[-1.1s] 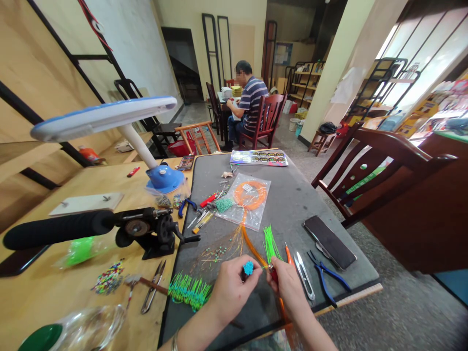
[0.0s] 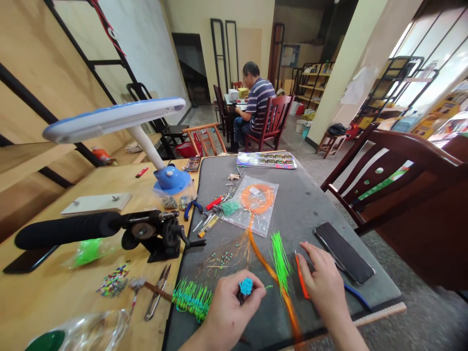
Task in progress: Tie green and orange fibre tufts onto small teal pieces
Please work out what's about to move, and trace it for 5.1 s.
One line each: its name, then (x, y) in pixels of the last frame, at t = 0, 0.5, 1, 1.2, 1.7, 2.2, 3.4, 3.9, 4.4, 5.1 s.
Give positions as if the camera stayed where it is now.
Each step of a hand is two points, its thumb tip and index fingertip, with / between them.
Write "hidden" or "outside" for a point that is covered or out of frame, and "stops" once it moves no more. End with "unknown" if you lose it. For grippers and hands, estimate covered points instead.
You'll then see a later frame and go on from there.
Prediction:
small teal-topped bundle: (246, 287) (248, 284) (246, 285) (247, 286) (244, 284) (241, 281) (245, 293) (226, 293) (207, 297) (203, 295)
left hand: (263, 287)/(262, 298) (261, 286)/(261, 293) (258, 287)/(260, 290) (258, 288)/(261, 291) (258, 292)/(260, 292) (258, 292)/(259, 288) (257, 303)/(255, 308) (239, 298)/(240, 305) (226, 299)/(222, 308) (223, 297)/(220, 305)
right hand: (300, 256)/(299, 246) (268, 286)/(257, 283) (271, 291)/(263, 273) (272, 290)/(262, 284) (270, 291)/(264, 293) (268, 294)/(263, 294) (268, 302)/(262, 302) (265, 313)/(256, 317) (255, 331)/(253, 340) (251, 332)/(247, 341)

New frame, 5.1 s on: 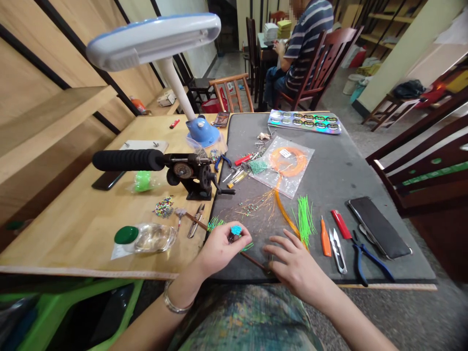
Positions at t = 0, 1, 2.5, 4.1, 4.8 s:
small teal-topped bundle: (236, 231) (219, 239) (274, 223) (279, 205) (281, 199)
red lighter: (341, 224) (341, 224) (341, 224) (311, 233) (299, 227)
left hand: (254, 236)/(250, 242) (228, 240)/(238, 242) (284, 229)/(285, 233) (296, 208)/(293, 209) (302, 204)/(298, 206)
right hand: (273, 267)/(269, 271) (269, 238)/(263, 238) (308, 233)/(306, 239) (317, 215)/(299, 232) (301, 211)/(286, 222)

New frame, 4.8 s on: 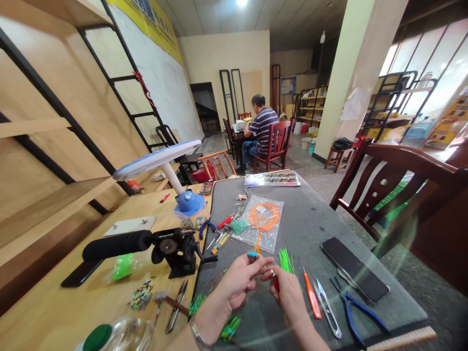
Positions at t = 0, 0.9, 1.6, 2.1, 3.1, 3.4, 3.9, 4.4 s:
small teal-topped bundle: (253, 255) (253, 254) (253, 253) (252, 253) (252, 254) (252, 254) (248, 261) (250, 270)
red lighter: (276, 283) (273, 277) (273, 276) (272, 276) (272, 277) (272, 277) (298, 262) (308, 265)
left hand: (269, 257)/(270, 260) (270, 256)/(270, 258) (271, 256)/(271, 259) (270, 256)/(270, 258) (269, 256)/(270, 259) (269, 257)/(269, 258) (260, 263)/(260, 266) (264, 275)/(263, 278)
right hand: (274, 265)/(265, 281) (272, 264)/(260, 278) (272, 264)/(260, 278) (271, 263)/(260, 278) (270, 263)/(260, 278) (270, 263)/(260, 278) (300, 261)/(296, 264) (307, 266)/(308, 261)

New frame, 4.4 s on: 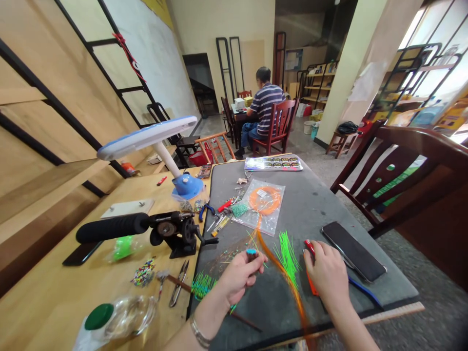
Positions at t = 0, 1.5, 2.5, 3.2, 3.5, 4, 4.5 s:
small teal-topped bundle: (252, 253) (249, 278) (244, 275) (261, 251) (257, 246) (254, 252) (256, 254)
left hand: (267, 258)/(264, 260) (267, 288)/(263, 293) (261, 284)/(257, 293) (277, 257)/(274, 262) (274, 250)/(270, 255) (270, 258)/(265, 263) (271, 262)/(268, 265)
right hand: (308, 249)/(309, 244) (285, 316)/(281, 315) (283, 280)/(283, 285) (296, 254)/(294, 254) (274, 250)/(270, 251) (289, 237)/(285, 240) (294, 237)/(291, 242)

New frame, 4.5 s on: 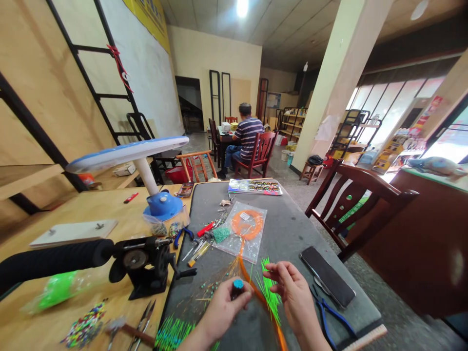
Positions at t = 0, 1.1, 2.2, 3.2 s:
small teal-topped bundle: (238, 285) (230, 282) stops
left hand: (255, 293)/(251, 298) (246, 287)/(244, 292) (242, 286)/(242, 294) (242, 286)/(240, 295)
right hand: (278, 263)/(274, 269) (268, 284)/(267, 299) (236, 302)/(235, 322) (235, 300)/(233, 317)

